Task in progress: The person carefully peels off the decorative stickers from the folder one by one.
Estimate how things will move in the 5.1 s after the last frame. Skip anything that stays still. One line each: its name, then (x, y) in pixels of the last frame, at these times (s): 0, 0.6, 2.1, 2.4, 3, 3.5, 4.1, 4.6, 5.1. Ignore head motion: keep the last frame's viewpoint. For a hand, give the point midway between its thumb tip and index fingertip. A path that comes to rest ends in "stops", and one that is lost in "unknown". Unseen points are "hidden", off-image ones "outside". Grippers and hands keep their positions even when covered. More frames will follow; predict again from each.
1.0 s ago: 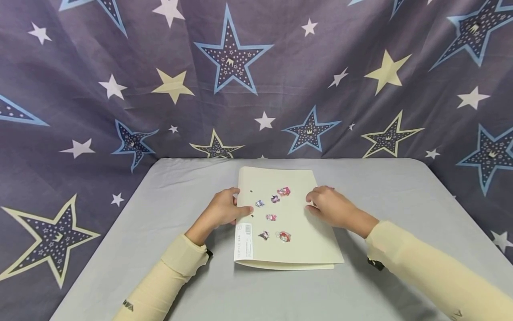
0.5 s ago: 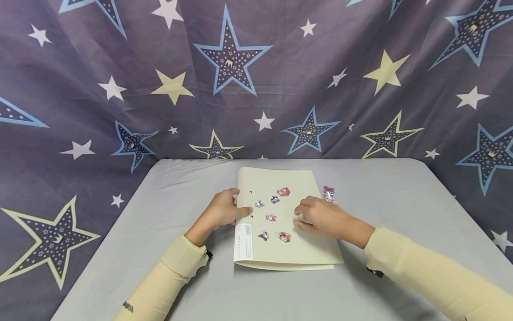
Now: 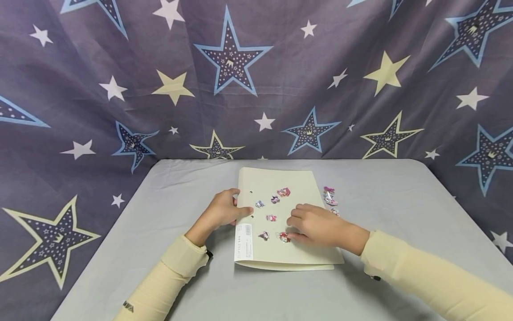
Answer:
red and white cartoon sticker: (284, 237) (283, 236) (279, 235) (278, 235) (279, 235) (280, 234) (284, 229) (296, 211) (315, 195)
right hand: (283, 231) (281, 236) (281, 235) (281, 234) (281, 231) (281, 228) (286, 223) (298, 209) (316, 195)

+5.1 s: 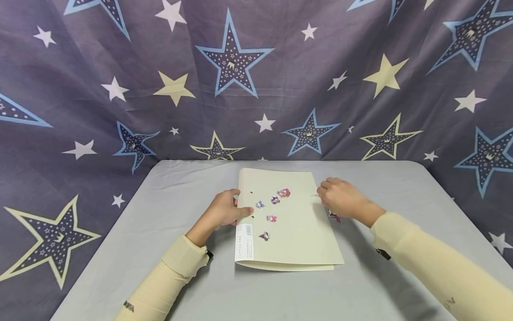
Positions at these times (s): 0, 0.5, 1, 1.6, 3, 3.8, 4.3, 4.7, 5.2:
red and white cartoon sticker: (315, 195) (326, 192) (328, 192) (327, 192) hidden (330, 193) stops
right hand: (316, 195) (324, 191) (326, 191) (326, 196) (312, 195) (285, 194) (272, 197) (264, 199) (259, 202)

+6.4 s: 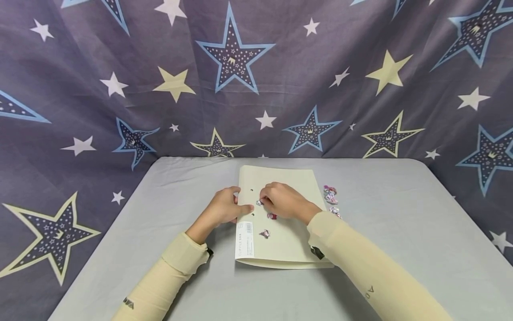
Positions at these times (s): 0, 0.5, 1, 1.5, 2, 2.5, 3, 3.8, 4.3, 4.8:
blue and white cartoon sticker: (260, 203) (260, 202) (260, 203) (262, 203) (267, 202) (282, 189) (304, 179) (324, 182) (328, 187) (330, 190)
right hand: (256, 201) (258, 202) (259, 202) (261, 202) (264, 199) (280, 188) (302, 180) (321, 183) (327, 189) (330, 193)

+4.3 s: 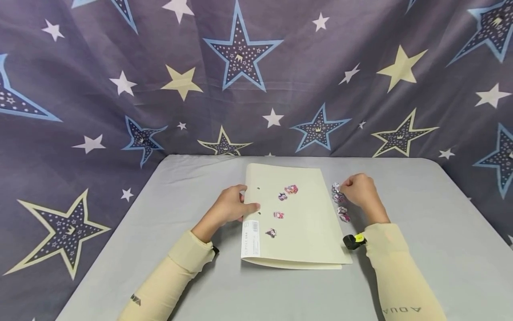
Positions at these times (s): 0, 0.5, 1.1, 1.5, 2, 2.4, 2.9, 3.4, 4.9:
right hand: (336, 189) (338, 193) (333, 191) (314, 188) (296, 192) (288, 196) (282, 198) stops

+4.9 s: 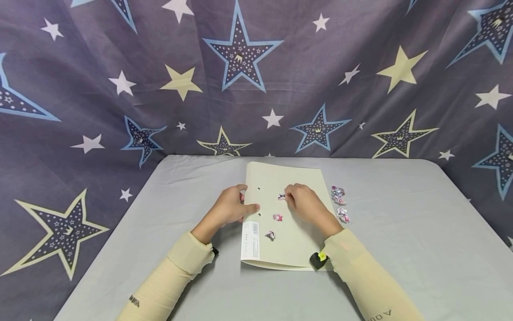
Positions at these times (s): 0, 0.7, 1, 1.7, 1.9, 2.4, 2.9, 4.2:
purple cartoon sticker: (281, 196) (284, 193) (289, 192) (310, 187) (317, 186) (328, 183) (340, 185) (335, 190)
right hand: (280, 197) (282, 193) (287, 191) (305, 185) (311, 184) (326, 182) (339, 185) (329, 192)

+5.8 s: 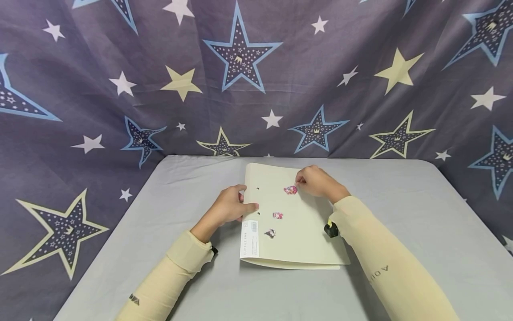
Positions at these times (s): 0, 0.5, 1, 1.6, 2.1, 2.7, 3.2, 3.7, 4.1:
right hand: (290, 184) (289, 187) (287, 189) (286, 191) (289, 191) (286, 195) (283, 190) stops

